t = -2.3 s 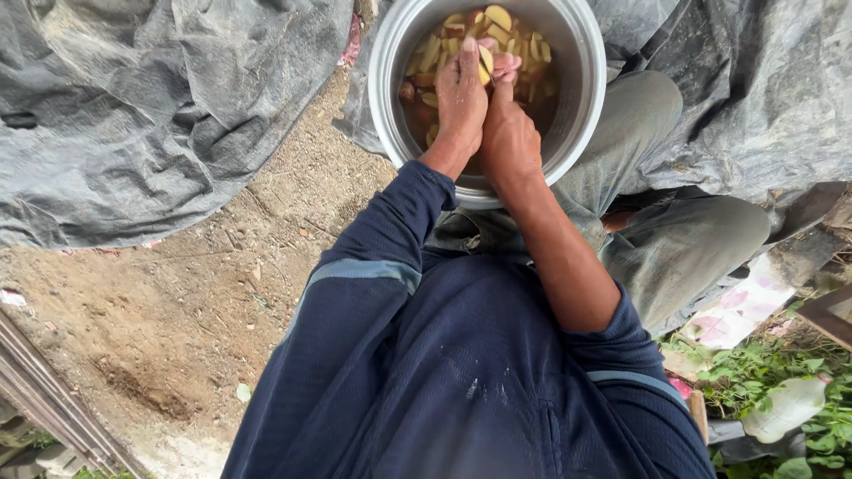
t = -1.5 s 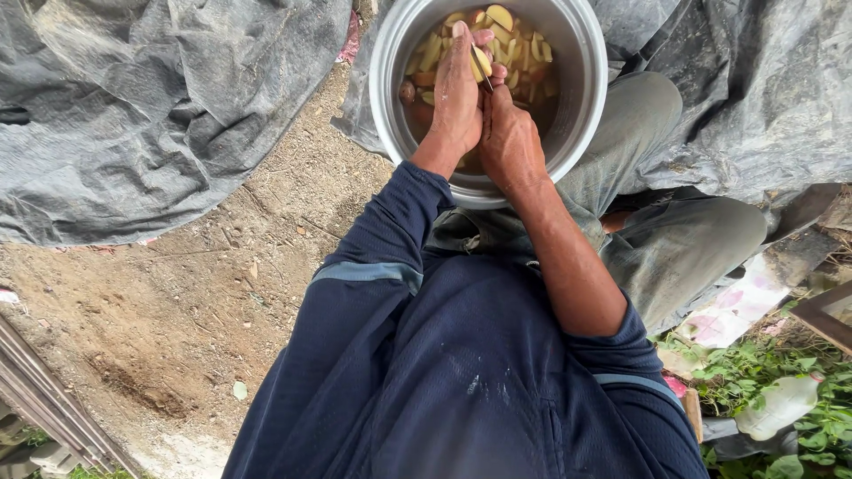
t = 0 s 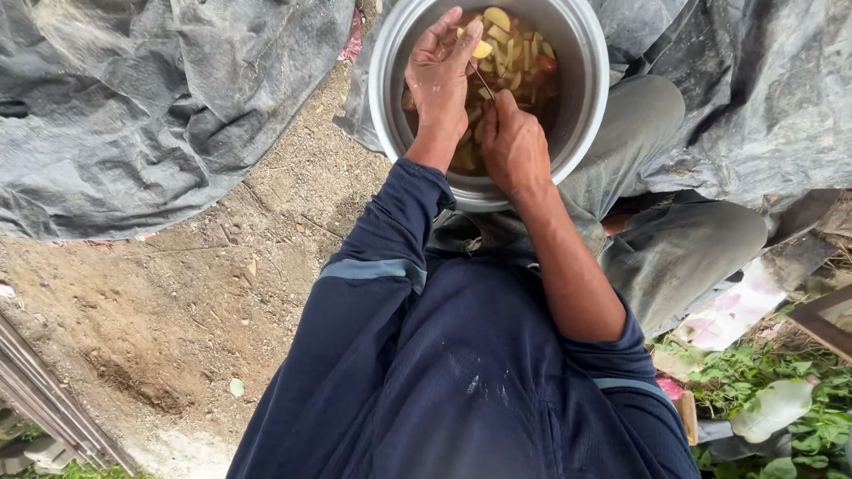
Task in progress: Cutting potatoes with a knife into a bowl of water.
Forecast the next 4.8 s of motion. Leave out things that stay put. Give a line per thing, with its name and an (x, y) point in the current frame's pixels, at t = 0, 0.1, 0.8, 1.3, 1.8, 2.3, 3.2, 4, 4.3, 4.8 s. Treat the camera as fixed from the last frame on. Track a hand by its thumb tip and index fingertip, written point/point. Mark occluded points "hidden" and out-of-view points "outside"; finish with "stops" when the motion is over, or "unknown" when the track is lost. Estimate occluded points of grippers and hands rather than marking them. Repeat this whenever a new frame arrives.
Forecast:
red-handled knife: (486, 87) (484, 89) (489, 70) (493, 69) (492, 72) (487, 82) (546, 64) (536, 39) (533, 50) (535, 60)
left hand: (475, 34)/(459, 15) (466, 31)/(459, 15) (460, 35)/(473, 43) (453, 35)/(464, 11) (446, 26)/(483, 18) (463, 35)/(491, 41) (486, 37)/(497, 21) (500, 18)/(502, 5) (497, 32)/(505, 15) (513, 68)/(507, 43)
right hand: (488, 105)/(499, 113) (486, 109)/(498, 116) (489, 95)/(494, 101) (494, 94)/(498, 105) (492, 95)/(500, 109) (479, 121)/(504, 89) (529, 86)/(524, 96) (521, 63)/(514, 77) (520, 76)/(514, 87) (505, 86)/(506, 91)

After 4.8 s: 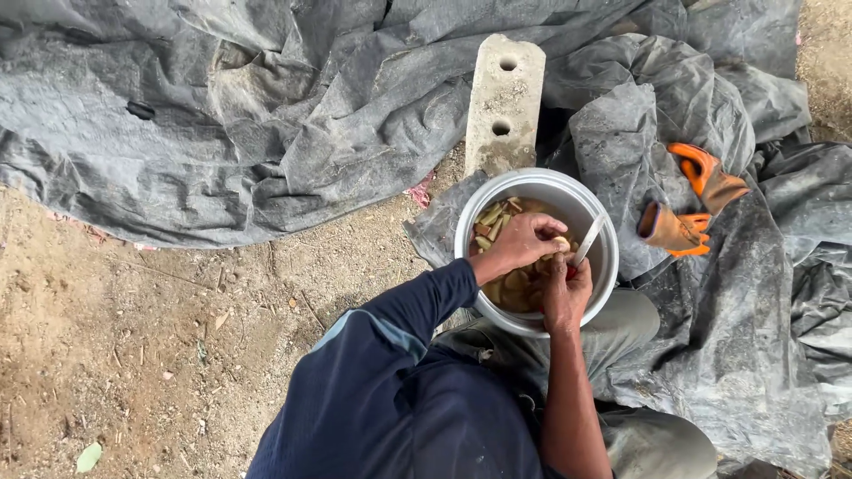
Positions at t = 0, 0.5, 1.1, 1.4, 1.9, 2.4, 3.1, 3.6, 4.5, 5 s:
red-handled knife: (584, 247) (594, 250) (573, 239) (566, 235) (552, 254) (543, 244) (554, 241) (549, 247) (554, 253) (523, 237)
potato piece: (559, 243) (569, 252) (554, 239) (538, 229) (546, 247) (543, 238) (541, 234) (544, 239) (552, 236) (521, 232)
left hand: (565, 247)/(564, 231) (569, 242)/(578, 245) (549, 224)/(555, 227) (532, 213)/(547, 218) (543, 227)/(556, 234) (543, 219)/(553, 230) (530, 212)/(549, 221) (539, 216)/(550, 222) (557, 215)/(562, 225) (525, 212)/(535, 223)
right hand: (559, 255)/(557, 258) (568, 253)/(570, 258) (563, 255)/(558, 244) (560, 254)/(558, 253) (547, 270)/(550, 274) (526, 273)/(551, 252) (549, 259)/(548, 266) (545, 263)/(549, 265) (551, 268)/(556, 260) (521, 263)/(526, 260)

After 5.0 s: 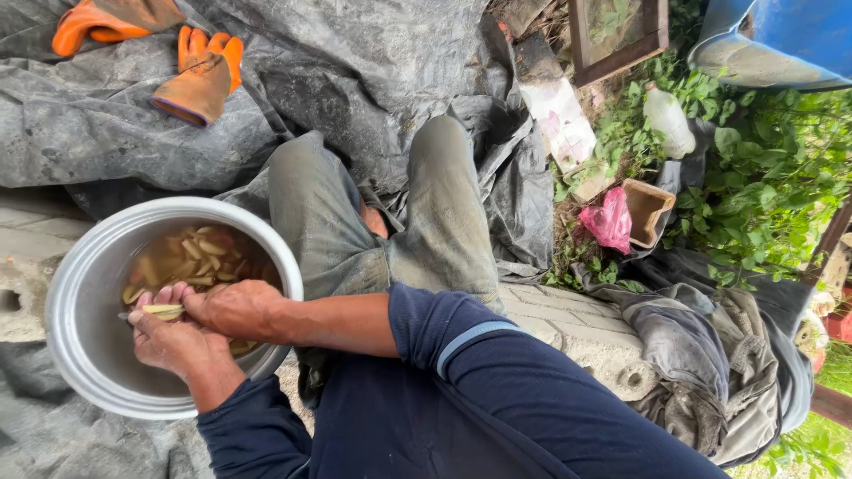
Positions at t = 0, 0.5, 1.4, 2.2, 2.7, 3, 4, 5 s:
red-handled knife: (168, 313) (171, 275) (210, 233) (301, 233) (149, 243) (138, 235) (137, 266) (165, 274)
potato piece: (162, 311) (146, 286) hidden hidden hidden hidden hidden hidden
left hand: (127, 311)/(149, 291) (137, 296)/(110, 286) (251, 300)/(252, 293) (327, 280)/(327, 280) (160, 263)/(140, 252) (152, 272)/(145, 267) (122, 286)/(126, 266) (111, 274)/(127, 255)
right hand: (207, 313)/(205, 302) (202, 283)/(192, 276) (218, 257)/(209, 257) (308, 257)/(303, 254) (162, 273)/(170, 267) (161, 275)/(153, 261) (164, 277)/(173, 274) (191, 298)/(178, 268)

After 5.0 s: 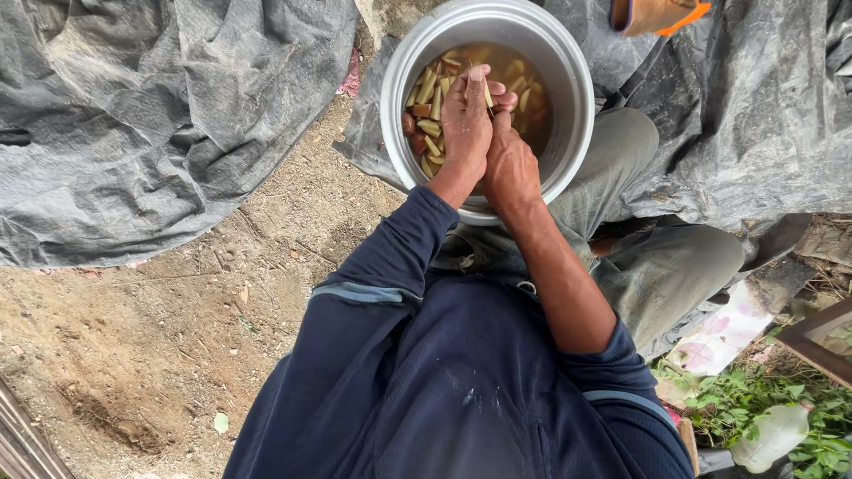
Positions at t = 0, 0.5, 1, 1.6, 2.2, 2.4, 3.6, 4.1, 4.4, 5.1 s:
red-handled knife: (490, 110) (499, 99) (484, 108) (497, 107) (484, 108) (484, 109) (483, 103) (489, 102) (485, 105) (520, 114)
left hand: (478, 69)/(492, 69) (472, 78)/(480, 65) (462, 67)/(483, 65) (472, 73)/(484, 62) (458, 65)/(488, 62) (458, 64)/(491, 66) (440, 57)/(483, 55) (477, 62)/(488, 62) (479, 66)/(479, 52) (492, 59)/(481, 29)
right hand: (476, 144)/(498, 118) (495, 121)/(489, 130) (480, 139)/(492, 134) (484, 135)/(497, 120) (481, 134)/(492, 126) (479, 142)/(493, 126) (487, 127)/(492, 117) (488, 125)/(493, 122) (480, 137)/(494, 111) (516, 132)/(505, 148)

